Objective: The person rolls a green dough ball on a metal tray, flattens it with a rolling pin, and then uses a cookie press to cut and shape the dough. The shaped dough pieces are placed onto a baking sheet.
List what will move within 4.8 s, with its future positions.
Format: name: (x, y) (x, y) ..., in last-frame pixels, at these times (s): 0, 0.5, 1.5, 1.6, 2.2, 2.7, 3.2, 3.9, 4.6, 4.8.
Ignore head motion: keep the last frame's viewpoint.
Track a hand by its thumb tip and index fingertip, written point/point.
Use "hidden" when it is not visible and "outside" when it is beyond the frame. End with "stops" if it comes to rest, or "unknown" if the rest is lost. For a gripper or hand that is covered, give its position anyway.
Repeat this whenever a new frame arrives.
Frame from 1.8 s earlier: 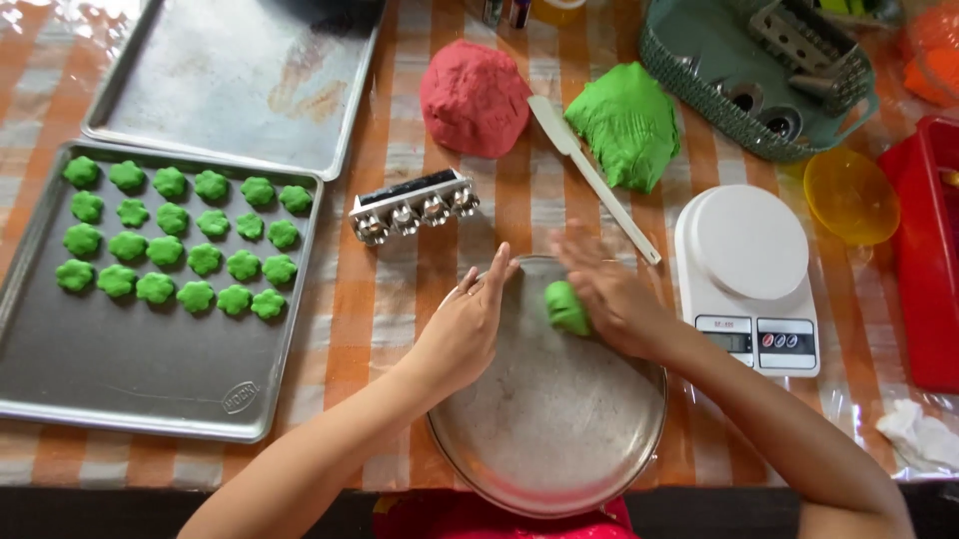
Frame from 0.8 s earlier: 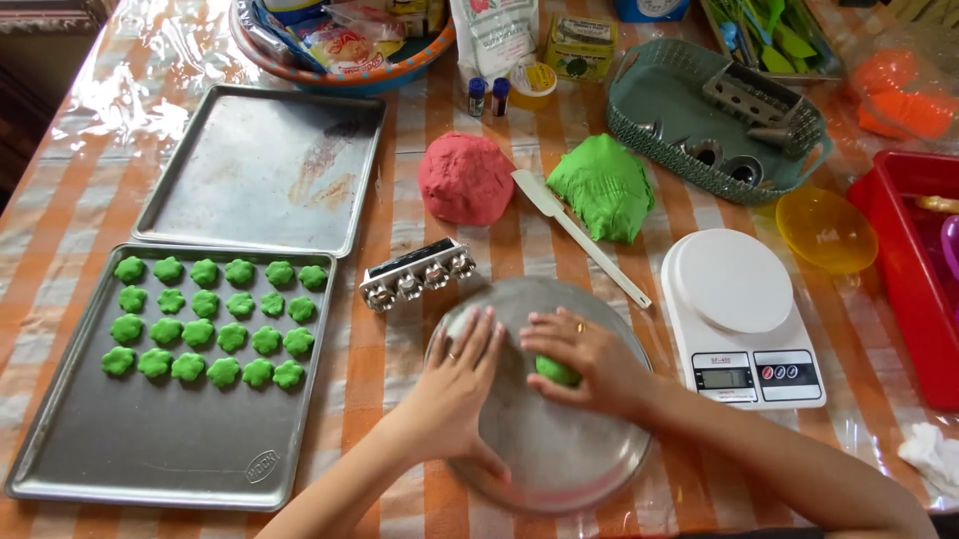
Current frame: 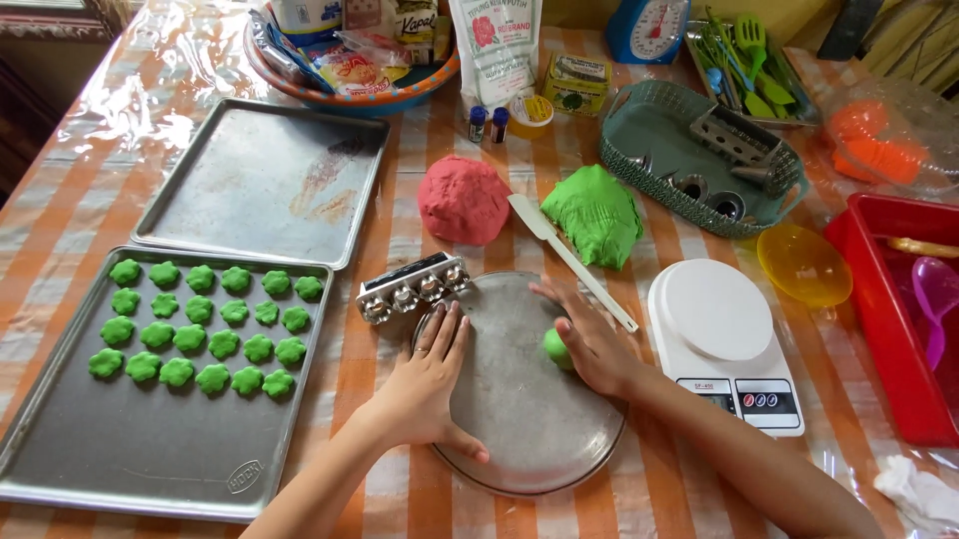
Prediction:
green dough ball: (563, 347) (525, 404) (525, 409) (548, 395) (536, 376) (527, 362) (529, 429) (529, 385) (529, 348) (540, 354)
left hand: (488, 465)/(464, 317) (444, 405)/(464, 321) (485, 467)/(464, 320) (486, 467)/(466, 319) (455, 415)/(466, 321) (488, 471)/(465, 324) (485, 464)/(462, 319) (479, 450)/(465, 320) (486, 464)/(462, 316) (477, 439)/(468, 322)
right hand: (560, 322)/(542, 276) (482, 512)/(458, 442) (522, 447)/(518, 429) (559, 411)/(551, 368) (472, 490)/(479, 410) (515, 336)/(500, 297) (521, 527)/(496, 464) (449, 444)/(460, 347) (509, 320)/(492, 293) (432, 434)/(455, 331)

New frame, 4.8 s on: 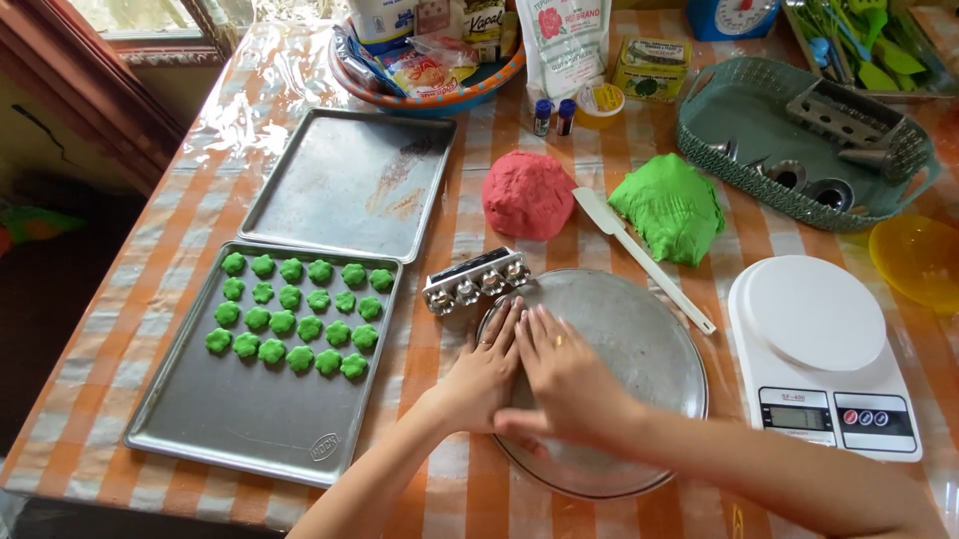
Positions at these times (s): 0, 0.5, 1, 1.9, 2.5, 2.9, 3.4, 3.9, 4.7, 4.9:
green dough ball: (605, 352) (629, 367) (581, 392) (595, 401) (603, 348) (585, 395) (605, 346) (591, 396) (585, 375) (595, 400)
left hand: (539, 434)/(531, 317) (545, 458)/(525, 310) (524, 446)/(523, 320) (548, 459)/(534, 321) (548, 466)/(530, 315) (544, 452)/(527, 318) (546, 467)/(526, 319) stops
right hand: (494, 425)/(518, 325) (637, 381)/(638, 321) (509, 519)/(517, 384) (523, 472)/(539, 395) (565, 369)/(579, 293) (533, 483)/(532, 407) (576, 347)/(566, 309) (563, 468)/(546, 421) (524, 427)/(530, 375) (602, 463)/(564, 440)

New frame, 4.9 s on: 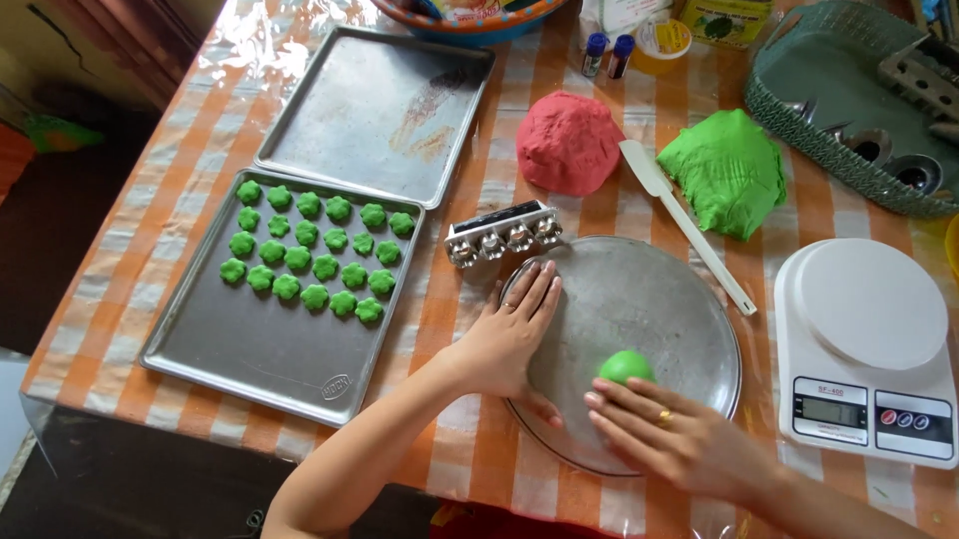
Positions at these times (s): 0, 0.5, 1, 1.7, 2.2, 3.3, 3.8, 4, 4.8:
green dough ball: (625, 376) (619, 315) (640, 359) (600, 357) (652, 338) hidden (654, 379) (664, 351) (666, 364)
right hand: (624, 441)/(587, 413) (588, 312)/(580, 293) (622, 433)/(616, 371) (564, 400)/(549, 378) (637, 310)/(624, 296) (544, 408)/(555, 324) (628, 431)/(645, 344) (633, 364)/(643, 298) (657, 419)/(673, 335)

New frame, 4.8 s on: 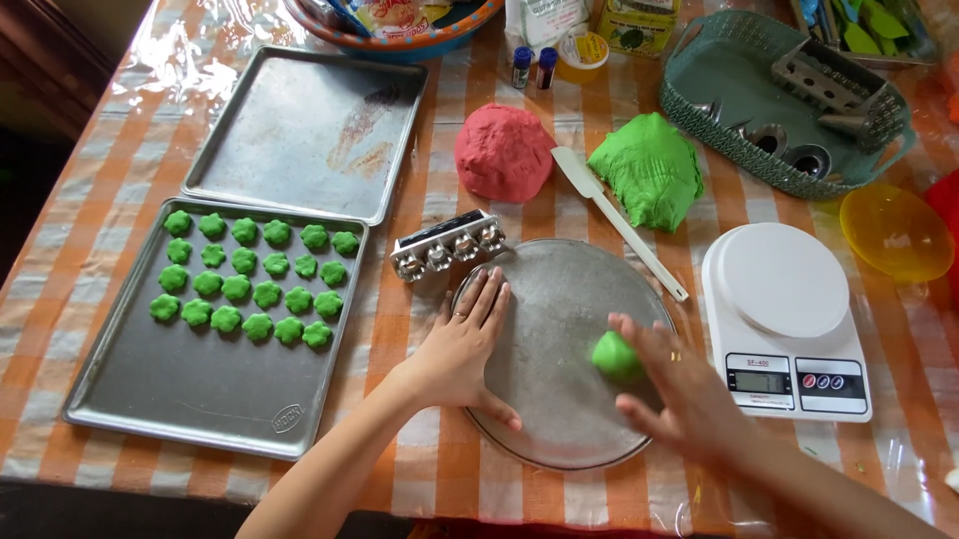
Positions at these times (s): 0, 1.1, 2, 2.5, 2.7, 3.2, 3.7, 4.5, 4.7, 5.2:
green dough ball: (619, 356) (584, 381) (560, 352) (586, 359) (577, 365) (581, 367) stops
left hand: (523, 440)/(505, 290) (521, 431)/(506, 286) (522, 425)/(507, 287) (522, 433)/(506, 284) (523, 432)/(506, 285) (529, 414)/(506, 273) (139, 208)/(139, 202) (151, 242)/(176, 234) (153, 239)/(171, 230) (153, 241)/(179, 238)
right hand: (616, 411)/(622, 329) (585, 493)/(540, 456) (516, 407)/(511, 376) (566, 390)/(558, 338) (556, 393)/(552, 355) (559, 397)/(552, 351) (569, 394)/(564, 349) stops

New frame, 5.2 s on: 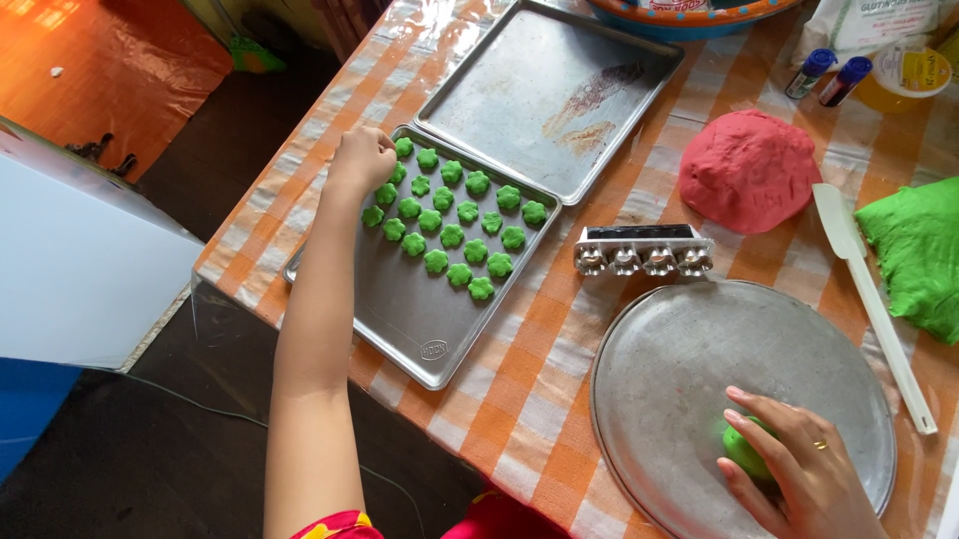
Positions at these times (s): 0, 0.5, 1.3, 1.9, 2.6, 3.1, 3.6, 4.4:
left hand: (378, 155)/(395, 158) (394, 158)/(398, 159) (408, 171)/(407, 151) (419, 173)/(419, 154) (417, 176)/(422, 158) (421, 172)/(426, 157) (420, 173)/(424, 157) (419, 171)/(423, 174)

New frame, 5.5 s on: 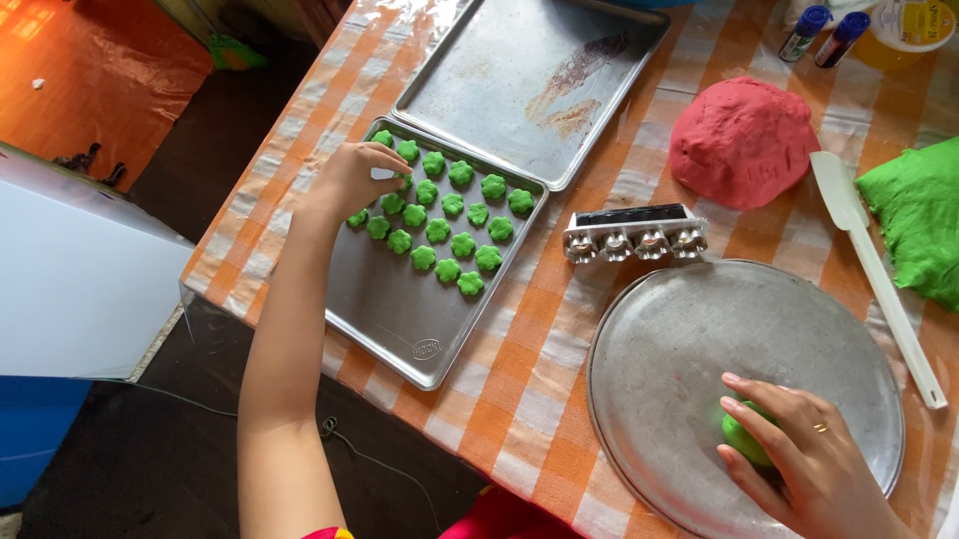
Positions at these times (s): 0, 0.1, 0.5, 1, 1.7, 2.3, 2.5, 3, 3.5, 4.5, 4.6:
left hand: (401, 186)/(410, 174) (401, 187)/(411, 175) (404, 193)/(415, 176) (400, 194)/(404, 168) (399, 138)/(406, 124) (439, 190)/(448, 188) (444, 184)/(450, 194) (464, 191)/(465, 179) (480, 202)/(482, 195) (478, 226)/(480, 203) (480, 229)/(480, 199)

